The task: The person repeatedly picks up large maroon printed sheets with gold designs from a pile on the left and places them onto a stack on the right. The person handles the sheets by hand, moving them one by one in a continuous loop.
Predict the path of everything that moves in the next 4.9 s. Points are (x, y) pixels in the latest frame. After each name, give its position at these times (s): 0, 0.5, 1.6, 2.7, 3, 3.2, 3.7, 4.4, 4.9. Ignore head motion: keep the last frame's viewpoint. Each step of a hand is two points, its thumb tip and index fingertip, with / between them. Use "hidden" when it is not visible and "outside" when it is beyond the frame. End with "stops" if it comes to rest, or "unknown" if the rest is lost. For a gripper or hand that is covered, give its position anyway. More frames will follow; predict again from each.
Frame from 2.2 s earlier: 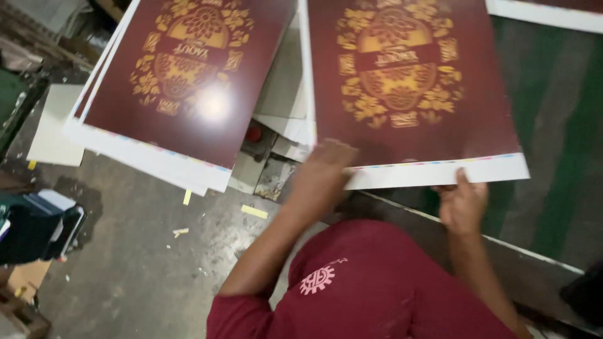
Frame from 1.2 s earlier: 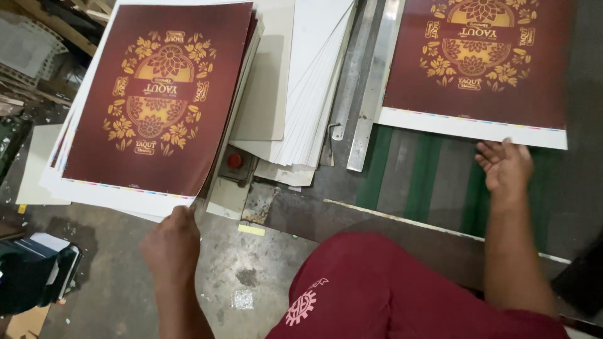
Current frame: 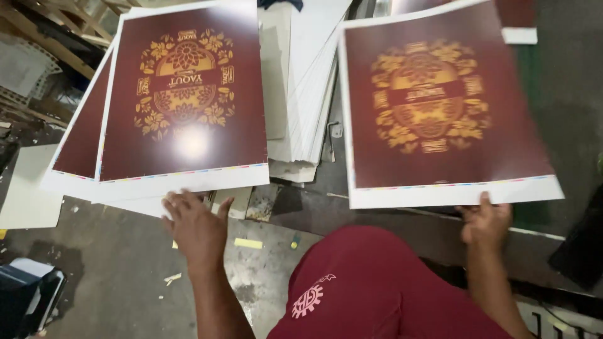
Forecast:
maroon sheet with gold design: (429, 94) (454, 97) (449, 24) hidden hidden hidden hidden hidden hidden
maroon sheet with gold design: (187, 83) (187, 83) (196, 97) (324, 66) (414, 63) (467, 58) (478, 5) outside outside
maroon sheet with gold design: hidden hidden (132, 137) (132, 137) (258, 79) (253, 81) (258, 80) (345, 47) (475, 44)
left hand: (228, 198)/(188, 189) (201, 210)/(175, 203) (270, 174)/(244, 158) (317, 181)/(319, 156) (311, 169)/(304, 153) (287, 179)/(280, 154) (271, 175)/(273, 154) (353, 173)/(358, 148) (293, 185)/(280, 150)
right hand: (484, 192)/(493, 183) (500, 193)/(505, 185) (386, 182)/(379, 174) (381, 152)/(379, 133) (457, 159)/(462, 142) (485, 154)/(495, 140) (463, 101)/(470, 93) (377, 175)/(376, 160) (479, 173)/(486, 166)

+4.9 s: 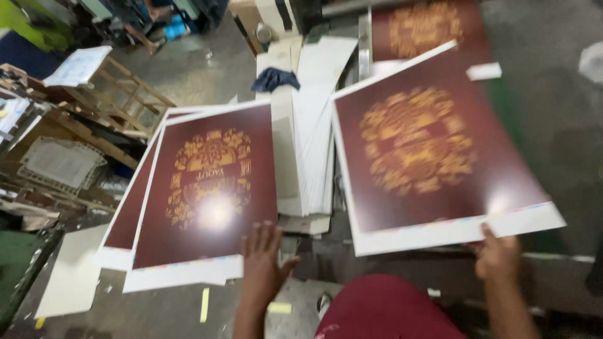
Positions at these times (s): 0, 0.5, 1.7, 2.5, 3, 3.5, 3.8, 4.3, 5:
maroon sheet with gold design: (419, 141) (454, 145) (312, 170) (312, 170) hidden hidden hidden hidden hidden
maroon sheet with gold design: (212, 176) (232, 163) (248, 196) (429, 192) (433, 156) (419, 103) (412, 81) (406, 63) hidden
maroon sheet with gold design: (127, 207) (127, 207) (127, 207) (127, 207) (168, 180) (171, 179) (167, 185) (264, 169) (440, 152)
left hand: (296, 258)/(281, 225) (246, 261)/(245, 246) (344, 269)/(333, 258) (231, 258)/(206, 246) (198, 277)/(191, 271) (200, 285)/(194, 286) (188, 289)/(188, 288) (366, 234)/(362, 229) (220, 273)/(185, 268)
right hand: (483, 225)/(489, 218) (474, 211)/(483, 202) (371, 229)/(363, 223) (538, 292)/(550, 276) (530, 254)/(543, 237) (491, 160)/(496, 154) (463, 149)/(472, 142) (355, 256)/(350, 239) (504, 239)/(506, 234)

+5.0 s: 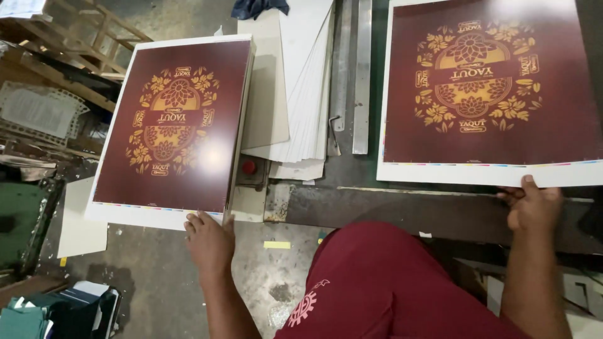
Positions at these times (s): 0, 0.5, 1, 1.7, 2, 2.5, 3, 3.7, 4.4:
maroon sheet with gold design: (474, 75) (452, 36) outside outside hidden hidden hidden hidden hidden
maroon sheet with gold design: (171, 120) (174, 129) (205, 125) (394, 72) (452, 83) (440, 70) outside outside hidden
maroon sheet with gold design: hidden hidden (178, 111) (178, 111) (178, 111) (173, 125) (158, 112) (366, 77) (465, 82)
maroon sheet with gold design: hidden hidden hidden hidden hidden hidden (225, 96) (225, 96) (177, 122)
left hand: (232, 218)/(197, 215) (212, 227)/(208, 237) (272, 208)/(274, 199) (291, 173)/(289, 161) (237, 204)/(199, 201) (213, 212)/(210, 223) (201, 207)/(203, 205) (352, 175)/(346, 154) (215, 224)/(216, 225)
right hand: (526, 174)/(529, 168) (496, 114)/(497, 109) (414, 158)/(411, 149) (462, 172)/(465, 167) (521, 186)/(529, 174) (507, 158)/(512, 147) (467, 142)/(469, 132) (445, 166)/(448, 158) (526, 177)/(534, 165)

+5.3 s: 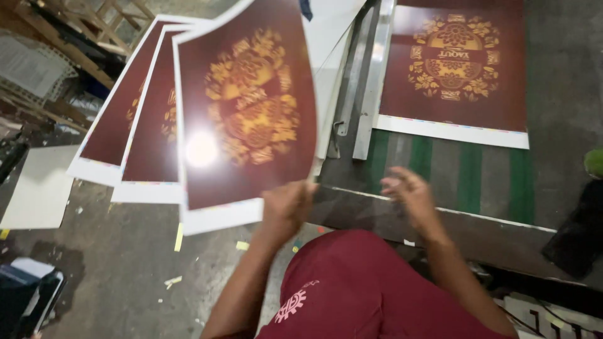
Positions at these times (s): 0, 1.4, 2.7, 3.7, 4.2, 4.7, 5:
maroon sheet with gold design: (253, 99) (439, 117) (464, 16) (464, 16) hidden hidden hidden
maroon sheet with gold design: (160, 113) (212, 95) (279, 68) (420, 111) (432, 92) (444, 59) (471, 29)
maroon sheet with gold design: hidden hidden (178, 98) (213, 89) (223, 79) (239, 61) (247, 60)
left hand: (312, 187)/(306, 192) (241, 187)/(240, 181) (343, 169)/(338, 158) (262, 190)/(255, 173) (262, 176)/(261, 167) (263, 176)/(262, 163) (260, 179)/(260, 167)
right hand: (394, 180)/(392, 169) (493, 217)/(498, 207) (381, 174)/(377, 160) (507, 213)/(516, 203) (508, 197)/(517, 189) (506, 166)/(514, 160) (520, 139)/(529, 137)

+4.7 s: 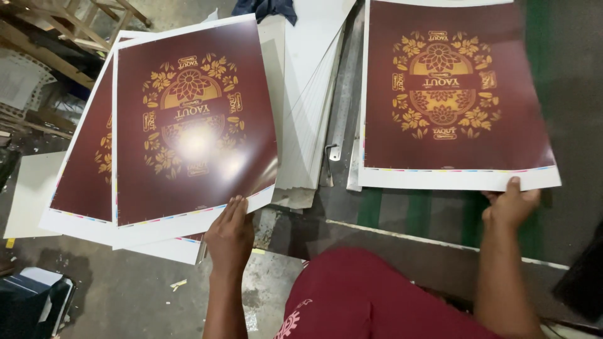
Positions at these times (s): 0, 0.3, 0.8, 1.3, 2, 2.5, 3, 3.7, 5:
maroon sheet with gold design: (443, 85) (477, 43) outside outside hidden hidden hidden hidden hidden
maroon sheet with gold design: (191, 113) (202, 109) (209, 110) (297, 103) (453, 99) (449, 67) (458, 17) (458, 17) hidden
maroon sheet with gold design: (92, 146) (92, 146) (92, 146) (92, 146) (92, 146) (147, 135) (184, 135) (296, 114) (454, 54)
maroon sheet with gold design: hidden hidden hidden hidden hidden hidden (64, 210) (64, 210) (150, 134)
left hand: (245, 213)/(243, 200) (242, 217)/(241, 205) (245, 217)/(245, 203) (370, 214)/(360, 189) (211, 224)/(167, 217) (178, 223)/(174, 239) (228, 234)/(228, 228) (375, 216)/(375, 208) (169, 234)/(164, 249)
right hand: (518, 177)/(528, 169) (535, 146)/(546, 141) (506, 95)/(508, 93) (375, 176)/(376, 166) (524, 187)/(532, 177) (505, 143)/(513, 134) (427, 164)/(429, 153) (352, 230)/(350, 215) (490, 135)/(495, 131)

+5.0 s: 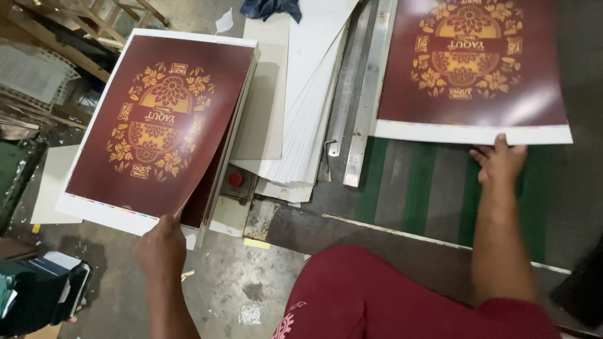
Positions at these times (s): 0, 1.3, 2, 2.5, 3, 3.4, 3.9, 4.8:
maroon sheet with gold design: (466, 47) outside hidden hidden hidden hidden hidden hidden
maroon sheet with gold design: (158, 118) (462, 86) (496, 89) (479, 25) (498, 16) (498, 16) hidden hidden
maroon sheet with gold design: hidden (161, 103) (163, 109) (158, 116) (191, 108) (277, 125) (455, 92) (460, 42)
maroon sheet with gold design: hidden hidden hidden hidden (132, 157) (132, 157) (132, 157) (171, 141)
left hand: (176, 215)/(170, 230) (209, 216)/(170, 220) (191, 216)/(181, 217) (186, 220)/(177, 232) (236, 207)/(238, 205) (376, 217)/(370, 200) (207, 201)/(166, 197) (179, 217)/(176, 229)
right hand: (502, 132)/(507, 129) (490, 183)/(493, 177) (500, 191)/(507, 180) (477, 109)/(478, 104) (415, 169)/(412, 158) (376, 208)/(365, 199) (519, 200)/(528, 190) (493, 124)/(490, 120)

